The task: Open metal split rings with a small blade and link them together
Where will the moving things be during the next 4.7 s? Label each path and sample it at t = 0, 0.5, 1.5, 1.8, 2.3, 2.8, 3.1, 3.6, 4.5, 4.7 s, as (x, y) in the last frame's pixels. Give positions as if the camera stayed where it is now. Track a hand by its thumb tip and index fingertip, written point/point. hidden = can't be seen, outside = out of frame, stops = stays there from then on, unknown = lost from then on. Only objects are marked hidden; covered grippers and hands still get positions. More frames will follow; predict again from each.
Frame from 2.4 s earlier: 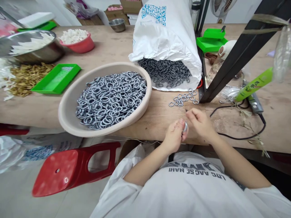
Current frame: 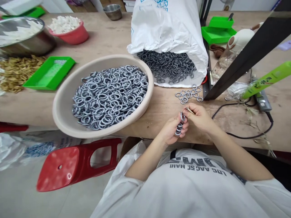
small craft blade: (190, 111) (199, 128) (205, 121) (190, 105) (190, 98) (194, 105) (194, 110) (192, 112) (185, 117) (182, 118)
bunch of silver rings: (180, 125) (187, 142) (198, 162) (183, 145) (171, 130) (184, 119) (184, 118) (184, 122) (179, 125) (178, 126)
left hand: (183, 113)/(186, 122) (194, 128)/(191, 134) (201, 151)/(196, 155) (187, 136)/(190, 131) (175, 116)/(176, 117) (186, 107)/(185, 111) (185, 108)/(186, 114) (186, 109)/(185, 118) (181, 112)/(181, 120) (180, 111)/(180, 119)
right hand: (182, 111)/(184, 116) (191, 132)/(190, 127) (205, 126)/(205, 132) (187, 109)/(189, 106) (187, 101)/(188, 99) (187, 105)/(185, 105) (187, 109)/(184, 107) (190, 114)/(189, 116) (185, 117)/(189, 122) (180, 123)/(185, 126)

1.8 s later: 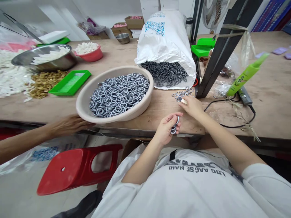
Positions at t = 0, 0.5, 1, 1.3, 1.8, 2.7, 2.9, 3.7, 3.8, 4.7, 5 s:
small craft blade: (183, 101) (183, 96) (184, 98) (184, 101) (182, 102) (177, 106) (174, 108) (179, 98) (180, 100) (180, 110) (176, 106)
bunch of silver rings: (175, 125) (167, 118) (177, 109) (177, 108) (176, 110) (172, 112) (171, 112) (165, 114) (166, 113) (176, 114) (171, 116)
left hand: (177, 116)/(180, 116) (169, 106)/(171, 108) (177, 99)/(178, 104) (177, 99)/(178, 105) (177, 99)/(178, 107) (173, 101)/(174, 109) (172, 100)/(173, 109) (167, 105)/(170, 106) (167, 103)/(171, 106) (177, 102)/(178, 110) (174, 105)/(175, 114)
right hand: (180, 104)/(182, 101) (181, 98)/(182, 97) (179, 98)/(178, 99) (179, 100)/(176, 99) (180, 103)/(181, 106) (176, 106)/(181, 110) (173, 110)/(178, 114) (176, 100)/(178, 102) (174, 100)/(176, 104) (178, 112)/(183, 116) (176, 104)/(179, 110)

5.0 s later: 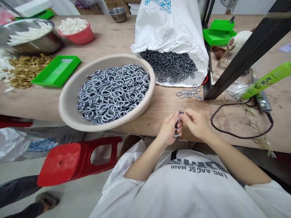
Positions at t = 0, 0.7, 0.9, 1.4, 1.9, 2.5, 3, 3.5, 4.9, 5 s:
small craft blade: (182, 113) (184, 107) (195, 110) (197, 108) (193, 112) (186, 94) (197, 112) (197, 114) (193, 112) (199, 116)
bunch of silver rings: (177, 126) (177, 122) (183, 123) (187, 126) (189, 131) (172, 121) (188, 123) (190, 124) (183, 120) (187, 121)
left hand: (182, 114)/(181, 123) (176, 108)/(184, 116) (187, 110)/(189, 118) (190, 111)/(189, 121) (193, 118)/(191, 129) (173, 109)/(175, 114) (191, 109)/(192, 116) (193, 110)/(192, 119) (183, 108)/(185, 110) (190, 110)/(190, 113)
right hand: (184, 111)/(186, 117) (180, 108)/(180, 112) (188, 111)/(186, 112) (195, 111)/(192, 116) (193, 114)/(199, 123) (181, 97)/(182, 100) (190, 114)/(190, 112) (196, 115)/(197, 118) (185, 110)/(186, 112) (188, 116)/(190, 116)

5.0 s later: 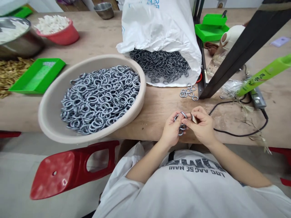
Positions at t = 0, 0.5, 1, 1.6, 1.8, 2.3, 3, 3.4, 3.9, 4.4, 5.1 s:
small craft blade: (194, 119) (199, 114) (194, 125) (195, 110) (195, 111) (198, 109) (199, 114) (201, 108) (189, 121) (182, 93) (191, 110)
bunch of silver rings: (181, 125) (186, 128) (186, 129) hidden hidden hidden hidden hidden hidden hidden hidden
bunch of silver rings: hidden hidden hidden hidden hidden (182, 95) (190, 116) (187, 118) (187, 120) (175, 122) (185, 120)
left hand: (184, 113)/(184, 116) (190, 116)/(189, 123) (192, 118)/(190, 126) unknown
right hand: (182, 120)/(184, 120) (193, 117)/(190, 113) (191, 127)/(201, 131) (194, 113)/(200, 120) (194, 113)/(200, 120) (199, 110)/(196, 114) (190, 116)/(190, 110) (194, 113)/(192, 115) (191, 119)/(195, 126) (183, 95)/(185, 92) (183, 113)/(185, 108)

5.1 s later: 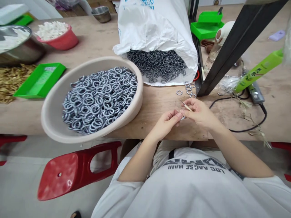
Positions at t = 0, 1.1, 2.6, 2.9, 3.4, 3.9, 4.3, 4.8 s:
small craft blade: (187, 107) (183, 108) (185, 121) (191, 100) (179, 95) (192, 108) (193, 110) (185, 120)
bunch of silver rings: (182, 117) (181, 125) (181, 119) (186, 129) (161, 123) (182, 119) (181, 121) (181, 122)
left hand: (183, 114)/(180, 121) (181, 119)/(178, 130) (181, 110)/(179, 122) (183, 120)/(181, 131) (164, 115)/(168, 117) (183, 110)/(185, 117) (183, 109)/(183, 121) (183, 111)/(181, 120)
right hand: (180, 110)/(182, 106) (183, 110)/(189, 118) (183, 126)/(192, 129) (189, 103)/(191, 110) (183, 95)/(183, 94) (183, 110)/(182, 111) (188, 114)/(191, 120) (182, 124)/(189, 126)

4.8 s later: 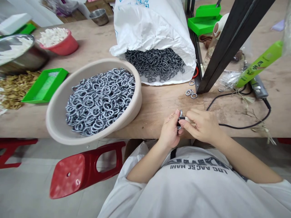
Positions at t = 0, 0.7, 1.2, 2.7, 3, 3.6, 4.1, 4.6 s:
small craft blade: (184, 118) (184, 93) (189, 105) (182, 94) (177, 100) (194, 108) (190, 114) (187, 111)
bunch of silver rings: (180, 120) (167, 123) (179, 123) (171, 126) (160, 124) (179, 117) (181, 124) (183, 129)
left hand: (181, 109)/(180, 119) (169, 111)/(173, 113) (182, 110)/(187, 120) (176, 118)/(178, 121) (163, 113)/(165, 117) (179, 111)/(181, 117) (181, 110)/(182, 121) (187, 116)/(185, 128)
right hand: (181, 122)/(188, 124) (186, 95)/(187, 94) (184, 109)/(185, 116) (180, 93)/(186, 90) (178, 101)/(179, 96) (181, 113)/(181, 107) (185, 116)/(187, 116) (187, 112)/(192, 119)

